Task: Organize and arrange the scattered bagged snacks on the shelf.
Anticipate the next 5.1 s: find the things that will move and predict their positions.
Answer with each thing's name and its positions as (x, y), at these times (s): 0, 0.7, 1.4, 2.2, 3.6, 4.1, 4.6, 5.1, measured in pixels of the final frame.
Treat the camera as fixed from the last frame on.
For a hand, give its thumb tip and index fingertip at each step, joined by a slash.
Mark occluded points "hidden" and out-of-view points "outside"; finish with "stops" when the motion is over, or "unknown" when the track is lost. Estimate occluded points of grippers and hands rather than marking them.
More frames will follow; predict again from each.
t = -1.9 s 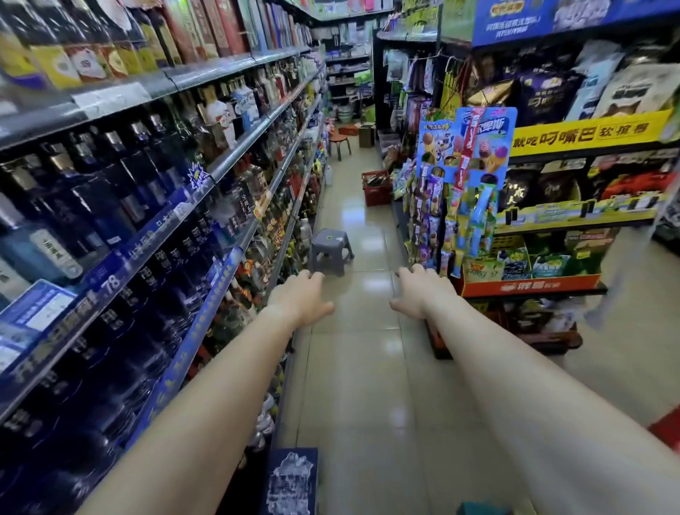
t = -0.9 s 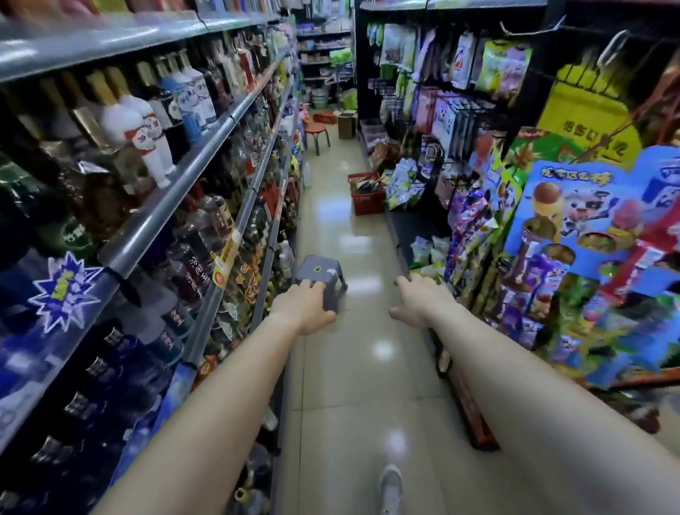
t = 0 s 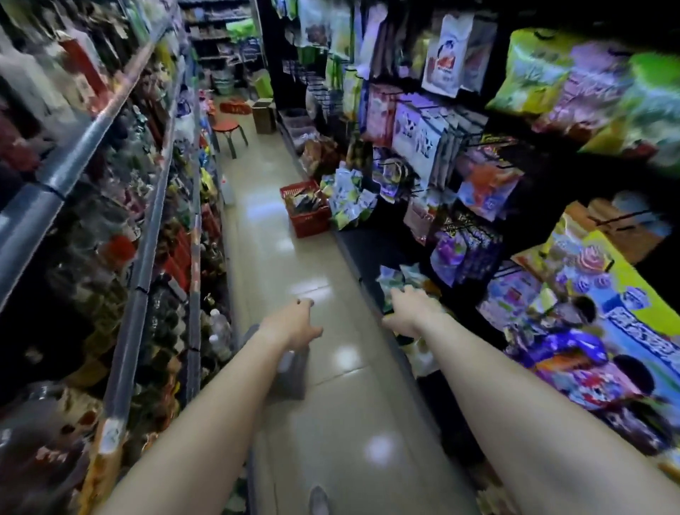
olive-and-white snack bag: hidden hidden hidden hidden (426, 335) (435, 334) (431, 330) (429, 350)
left hand: (322, 328)/(310, 304) (369, 221)/(370, 210) (444, 200)/(465, 194) (443, 296)/(465, 297) (415, 331)/(431, 329) (418, 327)/(433, 325) (423, 335)/(446, 328) (425, 352)/(442, 353)
right hand: (384, 318)/(394, 296) (405, 235)/(424, 231) (462, 223)/(490, 231) (448, 325)/(473, 340) (416, 358)/(430, 367) (438, 350)/(448, 353) (442, 339)/(442, 345) (420, 359)/(446, 366)

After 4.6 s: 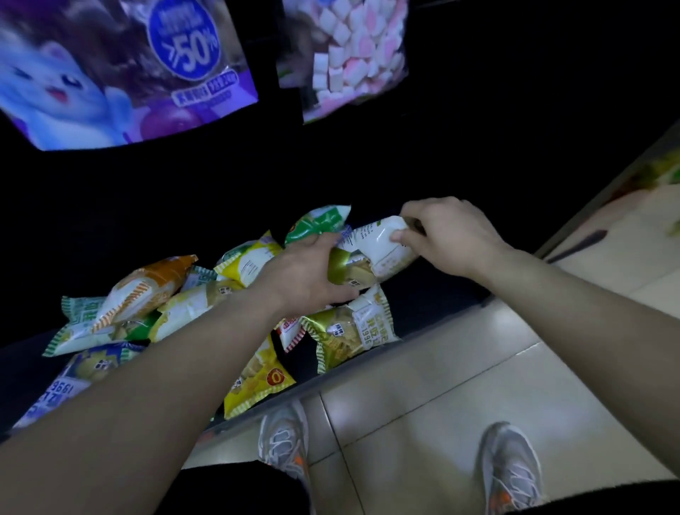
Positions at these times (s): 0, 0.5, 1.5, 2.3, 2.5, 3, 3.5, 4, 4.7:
olive-and-white snack bag: (372, 253) (462, 261) (429, 239) (404, 191) (405, 191) (395, 185) stops
olive-and-white snack bag: (351, 329) (351, 329) (351, 329) (351, 329) (351, 329) (345, 327) (349, 315) (400, 297) (414, 216)
left hand: (360, 290)/(339, 227) (440, 286)/(434, 239) (422, 245)/(403, 200) (399, 193)/(385, 167) (395, 192)/(383, 163) (333, 285)/(330, 262) (342, 282)/(335, 259) (406, 307)/(403, 263) (417, 214)/(384, 184)
right hand: (392, 233)/(413, 234) (480, 299)/(482, 231) (497, 286)/(505, 242) (431, 289)/(432, 264) (429, 292)/(429, 271) (370, 328)/(379, 298) (366, 330)/(375, 296) (408, 314)/(407, 263) (447, 284)/(453, 249)

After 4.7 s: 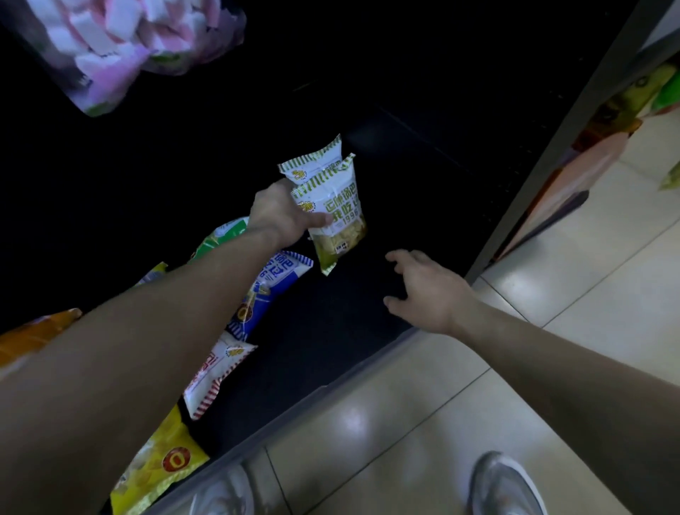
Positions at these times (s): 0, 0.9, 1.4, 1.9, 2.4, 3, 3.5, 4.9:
olive-and-white snack bag: (333, 216) (342, 199) stops
blue-and-white snack bag: (270, 287) (270, 287) (270, 287) (256, 286) (297, 292) (355, 244) (377, 238) (369, 220)
green-and-white snack bag: (220, 238) (220, 238) (220, 238) (220, 238) (220, 238) (220, 238) (220, 238) (221, 265)
left hand: (334, 214)/(291, 181) (283, 256)/(270, 226) (212, 293)/(203, 264) (203, 296)/(199, 275) (261, 306)/(249, 234) (354, 242)/(330, 210) (372, 234)/(351, 203) (174, 276)/(165, 260)
right hand: (383, 299)/(387, 252) (348, 309)/(350, 269) (283, 279)/(303, 250) (254, 277)/(282, 275) (311, 296)/(300, 259) (387, 323)/(397, 282) (395, 342)/(398, 303) (242, 249)/(256, 235)

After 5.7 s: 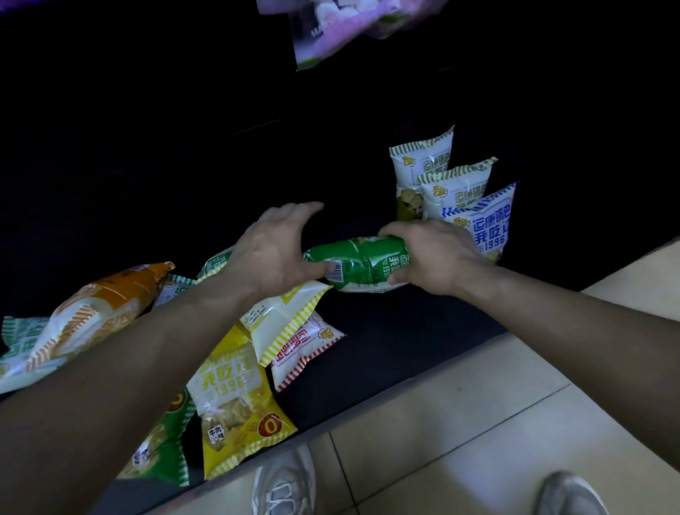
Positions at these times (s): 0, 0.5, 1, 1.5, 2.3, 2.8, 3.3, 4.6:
green-and-white snack bag: (359, 263) (403, 251) (416, 279) (426, 309) (498, 274) (501, 273) (497, 286) (497, 286)
yellow-and-white snack bag: (278, 310) (278, 310) (278, 310) (278, 310) (278, 310) (278, 310) (284, 304) (378, 357)
left hand: (334, 266)/(319, 200) (394, 271)/(380, 221) (421, 288)/(388, 236) (420, 316)/(411, 271) (526, 282)/(494, 242) (519, 280)/(492, 226) (301, 324)/(274, 261) (321, 388)/(269, 157)
right hand: (386, 277)/(379, 230) (439, 213)/(468, 219) (437, 256)/(444, 218) (462, 304)/(442, 261) (555, 371)/(555, 356) (530, 351)/(535, 341) (434, 312)/(436, 281) (443, 452)/(430, 285)

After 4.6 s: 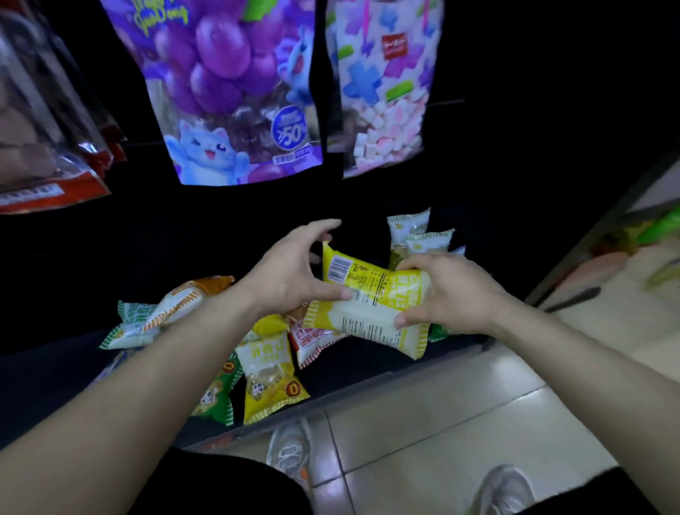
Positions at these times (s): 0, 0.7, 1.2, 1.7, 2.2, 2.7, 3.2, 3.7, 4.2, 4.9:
yellow-and-white snack bag: (372, 302) (425, 275) (447, 282) (428, 303) (373, 256) (371, 247) (374, 245) (366, 241) stops
red-and-white snack bag: (313, 340) (313, 340) (313, 340) (313, 340) (313, 340) (313, 340) (313, 340) (313, 340) (305, 328) (353, 304)
left hand: (352, 296)/(340, 219) (441, 304)/(417, 265) (455, 308)/(448, 279) (428, 312)/(413, 269) (380, 260)/(361, 231) (372, 249)/(362, 227) (371, 250)/(362, 222) (306, 316)/(295, 291) (256, 327)/(249, 299) (321, 310)/(312, 251)
right hand: (393, 327)/(395, 274) (462, 264)/(461, 273) (451, 263)/(471, 244) (446, 306)/(440, 266) (449, 308)/(450, 286) (435, 317)/(434, 299) (434, 324)/(431, 305) (347, 310)/(348, 289) (302, 327)/(329, 321) (366, 328)/(367, 291)

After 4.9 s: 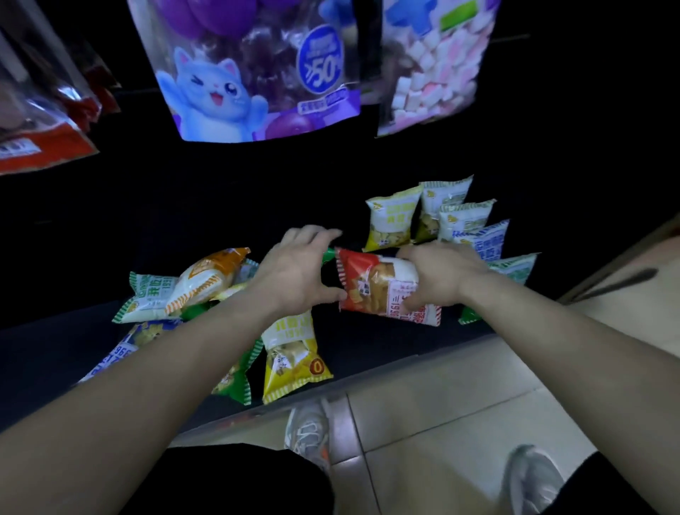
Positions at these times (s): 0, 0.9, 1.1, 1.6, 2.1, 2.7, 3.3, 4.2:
red-and-white snack bag: (385, 287) (477, 298) (475, 300) (421, 259) (414, 242) stops
yellow-and-white snack bag: (267, 290) (267, 290) (267, 290) (267, 290) (267, 290) (267, 290) (267, 290) (277, 268)
left hand: (348, 293)/(338, 225) (459, 307)/(437, 241) (460, 312)/(456, 256) (416, 267)/(397, 236) (410, 243)/(391, 220) (405, 237)/(384, 206) (246, 329)/(226, 279) (207, 298)/(190, 260)
right hand: (399, 315)/(400, 272) (497, 320)/(488, 259) (490, 319)/(481, 264) (490, 275)/(514, 227) (466, 302)/(476, 270) (450, 293)/(457, 265) (352, 303)/(360, 260) (280, 253)/(292, 245)

